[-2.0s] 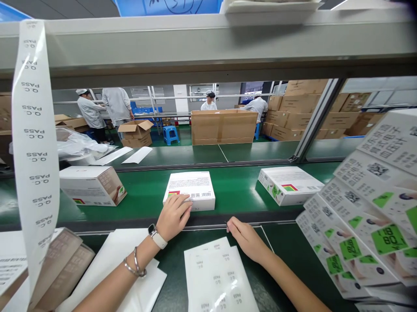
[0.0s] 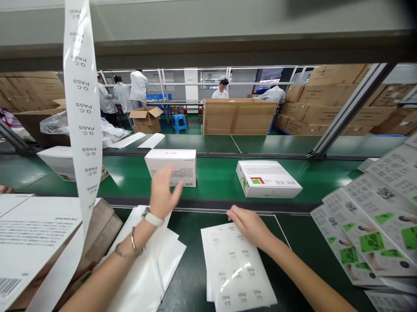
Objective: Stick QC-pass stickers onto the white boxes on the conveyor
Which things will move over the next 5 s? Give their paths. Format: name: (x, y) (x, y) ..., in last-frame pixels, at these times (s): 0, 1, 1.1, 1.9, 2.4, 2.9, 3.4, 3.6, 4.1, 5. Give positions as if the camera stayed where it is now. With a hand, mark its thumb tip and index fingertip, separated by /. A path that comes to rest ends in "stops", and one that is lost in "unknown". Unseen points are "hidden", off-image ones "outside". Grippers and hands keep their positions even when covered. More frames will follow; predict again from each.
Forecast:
white product box: (267, 179) (267, 179) (267, 179) (267, 179) (217, 170) (209, 167) (141, 159) stops
clear QC-pass sticker: hidden hidden (226, 224) (233, 179) hidden hidden hidden hidden hidden hidden
left hand: (182, 185)/(174, 166) (225, 270)/(217, 230) (225, 266)/(216, 224) (226, 197)/(231, 183) (207, 191)/(221, 190) (195, 167)/(192, 158) (190, 174)/(182, 158) (231, 253)/(231, 222) (235, 281)/(233, 235) (228, 267)/(228, 228)
right hand: (230, 212)/(233, 221) (223, 243)/(234, 245) (232, 221)/(243, 226) (239, 179)/(245, 182) (243, 170)/(247, 177) (225, 165)/(223, 165) (242, 186)/(239, 193) (242, 220)/(247, 226) (239, 248)/(244, 251) (241, 209)/(248, 215)

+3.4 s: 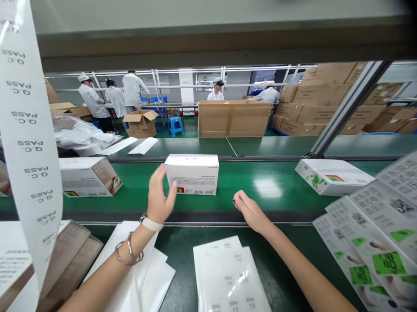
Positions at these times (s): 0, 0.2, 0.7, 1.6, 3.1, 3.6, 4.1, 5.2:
white product box: (332, 176) (332, 176) (332, 176) (332, 176) (332, 176) (332, 176) (332, 176) (226, 176)
clear QC-pass sticker: hidden hidden hidden (233, 227) (248, 212) (260, 204) (255, 183) hidden
left hand: (178, 187)/(168, 169) (225, 284)/(226, 242) outside/(229, 257) (223, 299)/(222, 248) (224, 304)/(239, 285) unknown
right hand: (237, 198)/(234, 205) (238, 239)/(244, 246) (235, 273)/(241, 276) (237, 224)/(245, 231) (253, 211)/(262, 217) (265, 203)/(272, 208) (262, 184)/(268, 187) (246, 173)/(249, 177)

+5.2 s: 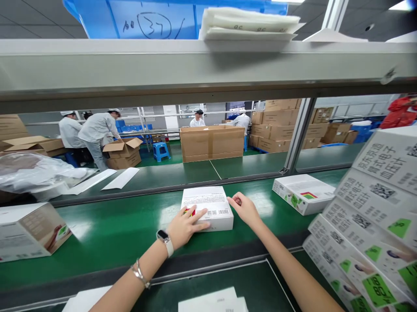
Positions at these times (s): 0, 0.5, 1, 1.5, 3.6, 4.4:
white product box: (207, 208) (198, 202) (29, 243) stops
white product box: (304, 192) (304, 192) (304, 192) (304, 192) (244, 213) (213, 219)
clear QC-pass sticker: hidden hidden hidden hidden (253, 216) (218, 221)
left hand: (198, 228)/(211, 224) (183, 210)/(178, 193) (208, 286)/(203, 245) outside/(230, 306) (243, 204)/(232, 191) (217, 231)/(215, 209)
right hand: (229, 199)/(233, 203) (217, 204)/(216, 194) (235, 268)/(238, 273) (240, 304)/(245, 310) (257, 218)/(263, 219) (222, 227)/(230, 228)

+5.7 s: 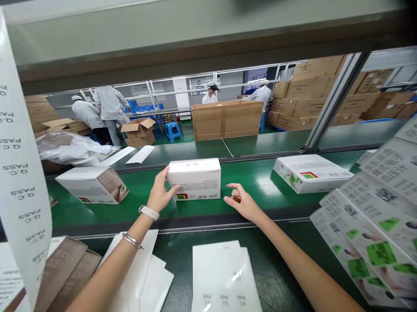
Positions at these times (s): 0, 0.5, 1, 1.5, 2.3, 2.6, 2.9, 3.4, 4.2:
white product box: (194, 179) (167, 179) stops
white product box: (311, 173) (311, 173) (311, 173) (311, 173) (264, 184) (252, 187) (246, 185) (235, 185) (210, 185)
clear QC-pass sticker: hidden hidden (242, 269) (255, 201) (273, 192) (262, 196) (254, 189) hidden hidden
right hand: (227, 199)/(227, 188) (246, 262)/(252, 268) (245, 273)/(257, 273) (262, 199)/(266, 205) (280, 193)/(283, 197) (268, 193)/(277, 196) (257, 195)/(265, 196) (253, 186)/(258, 188) (226, 181)/(223, 177)

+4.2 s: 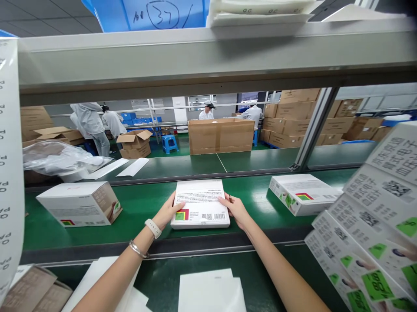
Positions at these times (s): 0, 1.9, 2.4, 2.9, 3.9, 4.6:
white product box: (201, 204) (98, 222) stops
white product box: (303, 192) (303, 192) (303, 192) (303, 192) (222, 197) (207, 202)

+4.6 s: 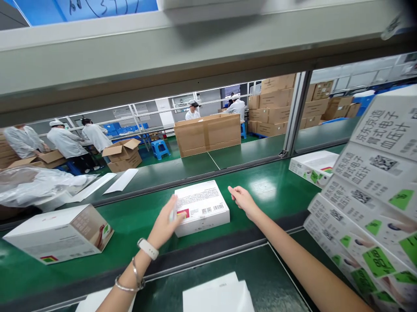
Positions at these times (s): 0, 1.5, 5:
white product box: (201, 207) (149, 222) (149, 222)
clear QC-pass sticker: hidden outside (237, 205)
left hand: (186, 213)/(186, 201) outside/(221, 292) (195, 289)/(200, 274)
right hand: (228, 187)/(233, 194) outside (241, 202)/(249, 202)

